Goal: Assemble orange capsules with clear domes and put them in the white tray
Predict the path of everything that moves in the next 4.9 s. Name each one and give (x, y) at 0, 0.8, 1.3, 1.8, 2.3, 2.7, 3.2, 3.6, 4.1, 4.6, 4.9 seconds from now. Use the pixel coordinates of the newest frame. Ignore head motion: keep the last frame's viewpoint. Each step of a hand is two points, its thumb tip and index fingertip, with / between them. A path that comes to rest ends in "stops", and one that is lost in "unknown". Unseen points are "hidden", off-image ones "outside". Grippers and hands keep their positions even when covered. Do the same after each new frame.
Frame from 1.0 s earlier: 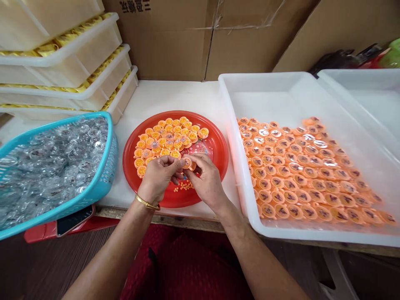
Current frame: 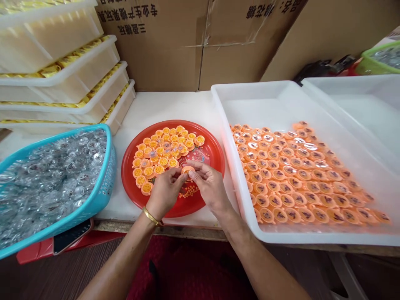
orange capsule with clear dome: (188, 171) (189, 169) (300, 113) (287, 128) hidden hidden hidden hidden hidden hidden hidden
orange capsule: hidden hidden hidden hidden (175, 164) (175, 164) (175, 164) (175, 164) (175, 164) (178, 173) (184, 172)
clear plastic dome: hidden hidden hidden hidden hidden hidden (159, 159) (159, 173) (162, 176) (164, 176) (172, 182)
left hand: (191, 171)/(189, 172) (190, 176)/(186, 169) (183, 170)/(180, 165) unknown
right hand: (190, 170)/(187, 162) (190, 168)/(185, 161) (294, 111)/(294, 108) (295, 120)/(294, 118) (261, 125)/(262, 118) (190, 161)/(191, 151) (186, 158)/(189, 153) (173, 166)/(179, 162) (180, 167)/(179, 159) (185, 173)/(182, 173) (191, 176)/(187, 175)

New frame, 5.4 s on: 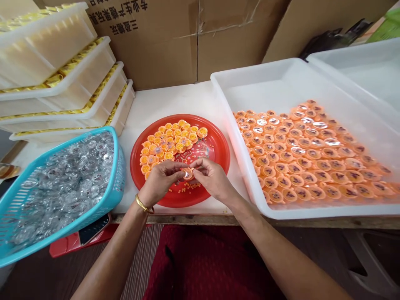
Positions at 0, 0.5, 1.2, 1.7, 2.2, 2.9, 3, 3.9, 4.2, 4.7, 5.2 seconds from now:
orange capsule: (187, 174) (189, 167) (194, 166) (191, 163) (181, 167) (178, 174) (182, 168) (288, 111) hidden hidden hidden
clear plastic dome: (187, 173) (190, 165) (196, 163) (190, 162) (179, 166) (178, 172) (183, 165) hidden hidden hidden hidden
left hand: (188, 172)/(188, 167) (192, 168)/(189, 166) (197, 169)/(194, 170) (194, 174)/(188, 164) (185, 167)/(180, 176) (179, 167)/(177, 179) (183, 170)/(180, 179) (188, 167)/(186, 166) (184, 161)/(184, 162) (160, 159)/(164, 159) (139, 187)/(145, 184)
right hand: (191, 170)/(191, 168) (193, 170)/(189, 159) (197, 168)/(194, 158) (195, 162)/(191, 156) (181, 163)/(181, 168) (175, 163)/(180, 167) (179, 166)/(182, 168) (287, 102)/(292, 100) (286, 90)/(282, 91) (197, 141)/(195, 138) (165, 180)/(166, 180)

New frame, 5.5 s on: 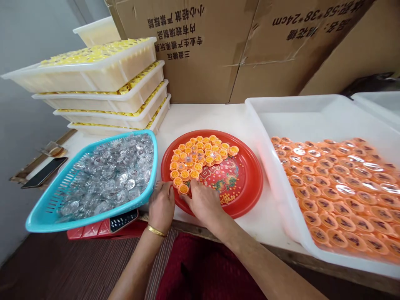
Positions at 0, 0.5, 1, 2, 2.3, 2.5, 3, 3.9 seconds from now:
orange capsule: (183, 189) (201, 191) (213, 190) (220, 189) (225, 186) (224, 186) (233, 183) (232, 189)
clear plastic dome: hidden hidden (183, 167) (210, 184) (215, 184) (222, 181) (230, 181) (231, 188)
left hand: (171, 186)/(175, 184) (183, 170)/(183, 167) (187, 165)/(188, 168) (215, 182)/(212, 188) (217, 185)/(216, 180) (215, 194)/(226, 181) (214, 193)/(229, 182) (232, 185)/(228, 179)
right hand: (182, 193)/(190, 185) (208, 194)/(209, 197) (219, 193)/(219, 196) (225, 190)/(225, 191) (230, 182)/(229, 183) (230, 182)/(228, 185) (237, 178)/(235, 180) (237, 183)/(231, 182)

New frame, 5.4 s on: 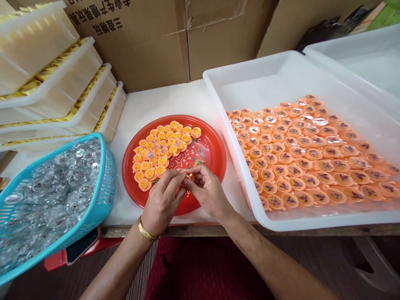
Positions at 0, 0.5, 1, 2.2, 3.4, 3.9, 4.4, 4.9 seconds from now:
orange capsule: (188, 177) (182, 177) (183, 176) (185, 176) (272, 106) hidden hidden hidden
left hand: (184, 184)/(190, 173) (180, 184)/(179, 171) (182, 184)/(178, 170) (184, 182)/(181, 167) (182, 183)/(183, 180) (152, 166)/(157, 163) (176, 145)/(178, 146) (169, 154)/(168, 161)
right hand: (182, 178)/(186, 175) (178, 185)/(182, 172) (177, 188)/(182, 171) (187, 173)/(190, 167) (272, 98)/(275, 95) (196, 135)/(193, 135) (186, 145)/(188, 145) (199, 158)/(200, 162)

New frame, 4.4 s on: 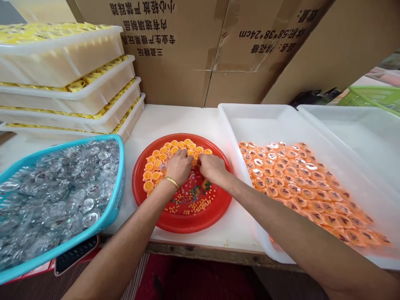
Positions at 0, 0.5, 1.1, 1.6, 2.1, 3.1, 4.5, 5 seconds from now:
orange capsule: hidden (205, 178) (191, 205) (197, 200) (195, 195) (195, 194) (198, 192) (198, 192)
clear plastic dome: hidden (192, 176) (184, 197) (175, 193) (187, 199) hidden hidden hidden
left hand: (191, 162)/(192, 163) (193, 171)/(189, 177) (188, 200)/(188, 193) (178, 197)/(179, 189) (187, 202)/(192, 197) (179, 200)/(186, 187) (176, 200)/(179, 186) (176, 201)/(184, 189)
right hand: (199, 164)/(200, 164) (214, 179)/(215, 183) (197, 208)/(198, 206) (200, 193)/(198, 194) (198, 189)/(197, 190) (199, 186)/(198, 189) (203, 185)/(201, 189) (204, 184)/(202, 189)

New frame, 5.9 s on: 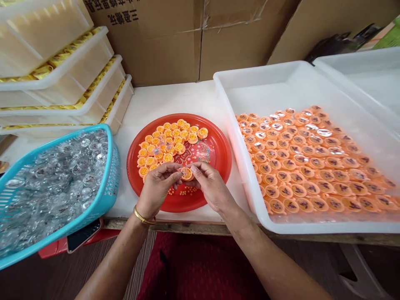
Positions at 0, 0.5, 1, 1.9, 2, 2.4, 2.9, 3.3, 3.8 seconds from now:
orange capsule: (186, 174) (187, 172) (188, 171) (220, 143) (223, 139) (264, 101) (263, 111) hidden hidden
clear plastic dome: (186, 173) (187, 172) (188, 169) (220, 142) (223, 138) (265, 99) hidden hidden hidden
left hand: (183, 172)/(182, 168) (187, 170)/(184, 168) (190, 172)/(184, 167) (174, 177)/(175, 174) (174, 178)/(175, 175) (176, 181)/(177, 177) (175, 174)/(179, 174) (159, 148)/(160, 143) (165, 138)/(167, 143)
right hand: (191, 165)/(186, 168) (191, 165)/(187, 168) (190, 171)/(188, 170) (219, 139)/(215, 137) (225, 131)/(222, 130) (263, 96)/(262, 95) (261, 107)/(261, 107) (204, 170)/(194, 161) (179, 153)/(184, 149)

